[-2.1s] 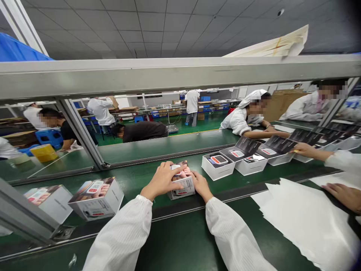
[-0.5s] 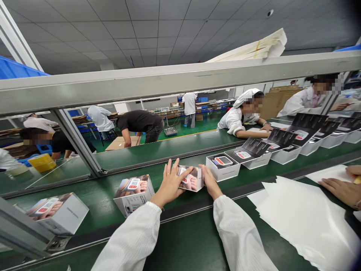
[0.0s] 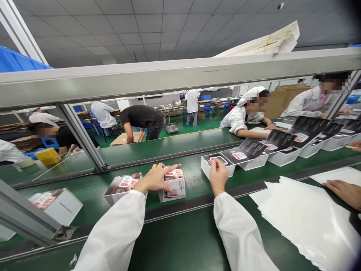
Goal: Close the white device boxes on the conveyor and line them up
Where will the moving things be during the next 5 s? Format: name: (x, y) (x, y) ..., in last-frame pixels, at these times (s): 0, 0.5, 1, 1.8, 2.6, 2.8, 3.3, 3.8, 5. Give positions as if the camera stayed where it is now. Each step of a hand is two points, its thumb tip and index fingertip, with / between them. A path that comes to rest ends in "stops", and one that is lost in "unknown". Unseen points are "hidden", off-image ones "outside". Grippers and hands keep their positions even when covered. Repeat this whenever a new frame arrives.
white device box: (172, 184) (43, 214) stops
white device box: (217, 165) (209, 168) (199, 169) (179, 182) (100, 201) stops
white device box: (251, 159) (251, 159) (251, 159) (251, 159) (214, 164) (209, 165) (202, 169) (185, 180) (149, 188)
white device box: (282, 155) (282, 155) (282, 155) (282, 155) (282, 155) (282, 155) (282, 155) (282, 155) (208, 168)
left hand: (171, 190)/(177, 165) (185, 186)/(188, 162) (197, 189)/(193, 166) (182, 190)/(191, 168) (199, 195)/(203, 178) (203, 197)/(208, 177) (200, 188)/(204, 165) (188, 188)/(192, 164) (203, 183)/(198, 163)
right hand: (214, 162)/(211, 159) (223, 163)/(222, 163) (208, 171)/(207, 165) (202, 169)/(199, 170) (227, 163)/(228, 157) (221, 166)/(219, 161) (215, 162)/(211, 162) (203, 168)/(199, 170) (217, 167)/(216, 163)

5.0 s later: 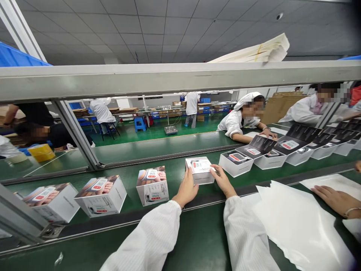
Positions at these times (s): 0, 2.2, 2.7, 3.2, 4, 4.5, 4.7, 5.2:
white device box: (200, 170) (162, 180) hidden hidden hidden hidden hidden hidden
white device box: (236, 163) (236, 163) (236, 163) (191, 172) (179, 175) (169, 183) (154, 183) (140, 191)
white device box: (270, 159) (270, 159) (270, 159) (270, 159) (270, 159) (270, 159) (270, 159) (198, 169)

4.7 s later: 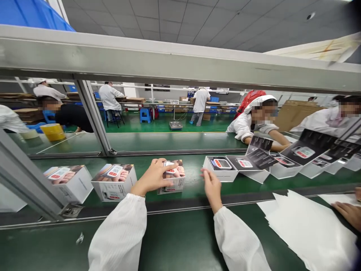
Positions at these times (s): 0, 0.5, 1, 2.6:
white device box: (171, 176) (51, 179) stops
white device box: (220, 168) (211, 168) (198, 167) (93, 181)
white device box: (255, 167) (255, 167) (255, 167) (220, 167)
left hand: (172, 184)/(178, 166) (166, 183)/(169, 161) (199, 185)/(199, 164) (177, 182)/(182, 162)
right hand: (208, 170)/(204, 168) (228, 168)/(227, 169) (209, 171)/(208, 165) (228, 161)/(226, 160)

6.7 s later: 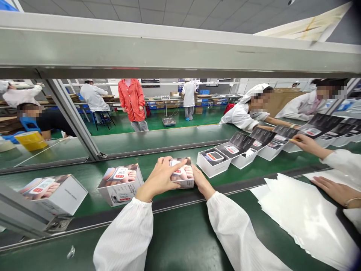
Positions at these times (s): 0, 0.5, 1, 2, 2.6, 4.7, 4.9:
white device box: (182, 173) (165, 179) (108, 187) stops
white device box: (213, 162) (206, 164) (200, 166) (180, 175) (154, 177) stops
white device box: (243, 156) (243, 156) (243, 156) (243, 156) (209, 160) hidden hidden
white device box: hidden (261, 150) (261, 150) (261, 150) (261, 150) (212, 161) (210, 164)
left hand: (178, 185)/(187, 161) (164, 185)/(170, 164) (188, 173)/(189, 151) (181, 184)/(188, 165) (170, 183)/(172, 157) (182, 182)/(190, 164) (192, 180)/(197, 158)
right hand: (189, 165)/(184, 166) (225, 158)/(225, 160) (209, 165)/(211, 157) (198, 163)/(194, 165) (218, 155)/(219, 156) (227, 156)/(226, 160) (225, 165)/(224, 158)

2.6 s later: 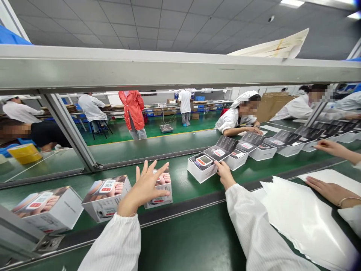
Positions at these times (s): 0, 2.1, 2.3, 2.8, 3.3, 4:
white device box: (234, 158) (206, 168) (205, 171) (199, 172) (183, 182) outside
white device box: hidden (228, 159) (228, 159) (228, 159) (228, 159) (159, 185)
left hand: (166, 192)/(167, 166) (178, 190)/(185, 171) (187, 188)/(191, 165) (191, 193)/(195, 173) (184, 187)/(189, 172) (175, 189)/(175, 172)
right hand: (214, 160)/(215, 162) (222, 162)/(222, 166) (221, 171)/(219, 164) (212, 170)/(209, 167) (195, 174)/(190, 174) (197, 177)/(194, 180)

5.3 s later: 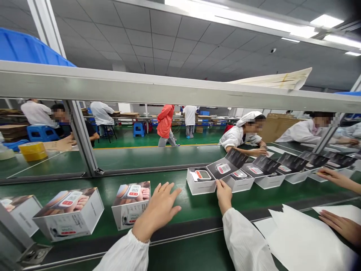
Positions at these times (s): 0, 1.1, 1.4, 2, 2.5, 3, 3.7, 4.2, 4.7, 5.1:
white device box: (201, 180) (179, 202) (169, 208) (111, 239) stops
white device box: (238, 180) (238, 180) (238, 180) (220, 187) (210, 188) (200, 191) (185, 203) (175, 205) (155, 208) (155, 208)
white device box: (269, 178) (269, 178) (269, 178) (269, 178) (269, 178) (269, 178) (269, 178) (236, 186) (240, 195) (259, 217)
left hand: (178, 207)/(181, 189) (175, 205)/(188, 180) (160, 212)/(177, 185) (191, 196)/(199, 176) (186, 194)/(189, 185) (177, 205)/(182, 182) (176, 204)/(183, 178) (166, 205)/(174, 180) (198, 194)/(199, 176) (195, 205)/(207, 181)
right hand: (216, 179)/(214, 178) (190, 187)/(188, 184) (231, 181)/(233, 181) (225, 184)/(222, 176) (208, 189)/(206, 181) (201, 188)/(201, 180) (225, 185)/(222, 182) (228, 176)/(225, 176) (215, 186)/(210, 180) (212, 183)/(204, 181)

